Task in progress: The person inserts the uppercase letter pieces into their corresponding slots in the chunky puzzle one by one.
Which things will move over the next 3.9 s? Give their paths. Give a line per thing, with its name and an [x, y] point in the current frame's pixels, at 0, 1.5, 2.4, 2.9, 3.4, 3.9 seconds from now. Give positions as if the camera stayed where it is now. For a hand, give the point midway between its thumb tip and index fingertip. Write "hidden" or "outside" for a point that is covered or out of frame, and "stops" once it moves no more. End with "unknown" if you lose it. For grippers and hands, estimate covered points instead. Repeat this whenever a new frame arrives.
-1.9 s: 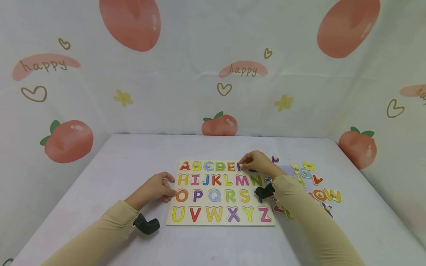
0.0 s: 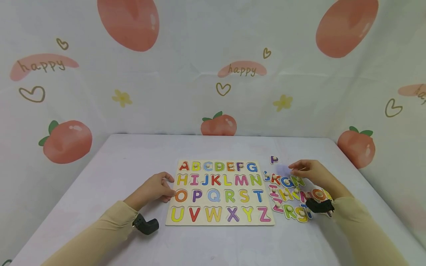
blue letter G piece: [287, 182] [268, 163] [251, 167] stops
right hand: [289, 171] [267, 164] [248, 167] [248, 167] [249, 167] [267, 159]

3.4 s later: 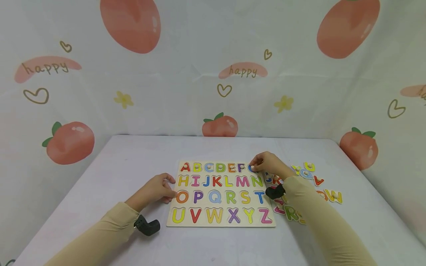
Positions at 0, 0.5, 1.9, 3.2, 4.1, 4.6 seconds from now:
yellow letter H piece: [285, 195] [285, 195] [286, 196] [197, 171] [181, 180] [181, 180]
right hand: [250, 168] [268, 160] [285, 199] [196, 174] [179, 180] [179, 182]

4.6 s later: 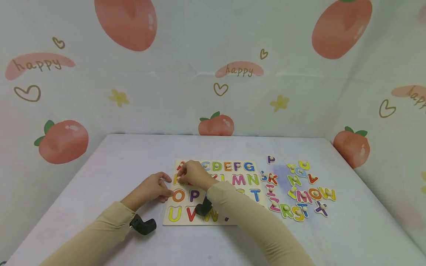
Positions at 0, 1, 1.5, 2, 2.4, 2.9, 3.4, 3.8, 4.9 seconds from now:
pink letter I piece: [271, 191] [271, 191] [271, 191] [271, 191] [270, 188] [233, 167] [195, 178] [192, 179] [191, 179]
right hand: [176, 181] [242, 171] [275, 178] [268, 192] [268, 187] [230, 166] [195, 177] [187, 180] [204, 171]

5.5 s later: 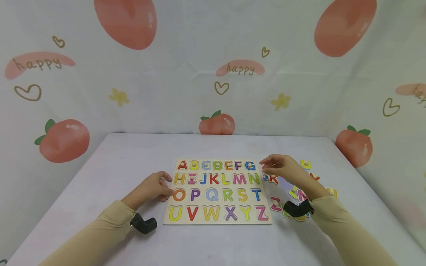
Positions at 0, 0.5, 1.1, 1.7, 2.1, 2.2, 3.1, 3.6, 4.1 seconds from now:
blue letter J piece: [265, 177] [265, 177] [265, 177] [264, 175] [258, 167] [248, 165] [204, 180] stops
right hand: [260, 168] [286, 175] [266, 173] [264, 175] [257, 168] [248, 166] [203, 179] stops

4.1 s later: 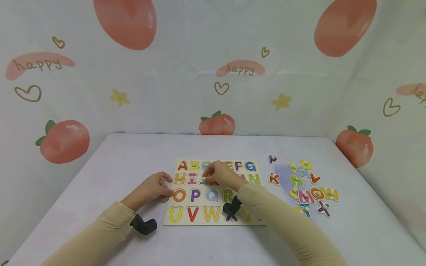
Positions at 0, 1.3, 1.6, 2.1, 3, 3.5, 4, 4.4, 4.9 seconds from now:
red letter K piece: [274, 179] [274, 179] [274, 179] [273, 178] [226, 170] [214, 179] stops
right hand: [201, 181] [274, 170] [272, 177] [270, 179] [223, 170] [210, 178] [208, 180] [210, 178] [245, 163]

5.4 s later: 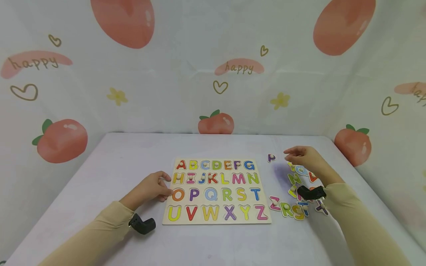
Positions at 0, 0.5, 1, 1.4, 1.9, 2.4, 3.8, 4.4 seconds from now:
yellow letter L piece: [292, 193] [292, 193] [292, 193] [292, 192] [279, 179] [234, 172] [224, 178] [224, 179]
right hand: [284, 156] [294, 165] [293, 188] [290, 192] [276, 178] [232, 170] [220, 179] [261, 166]

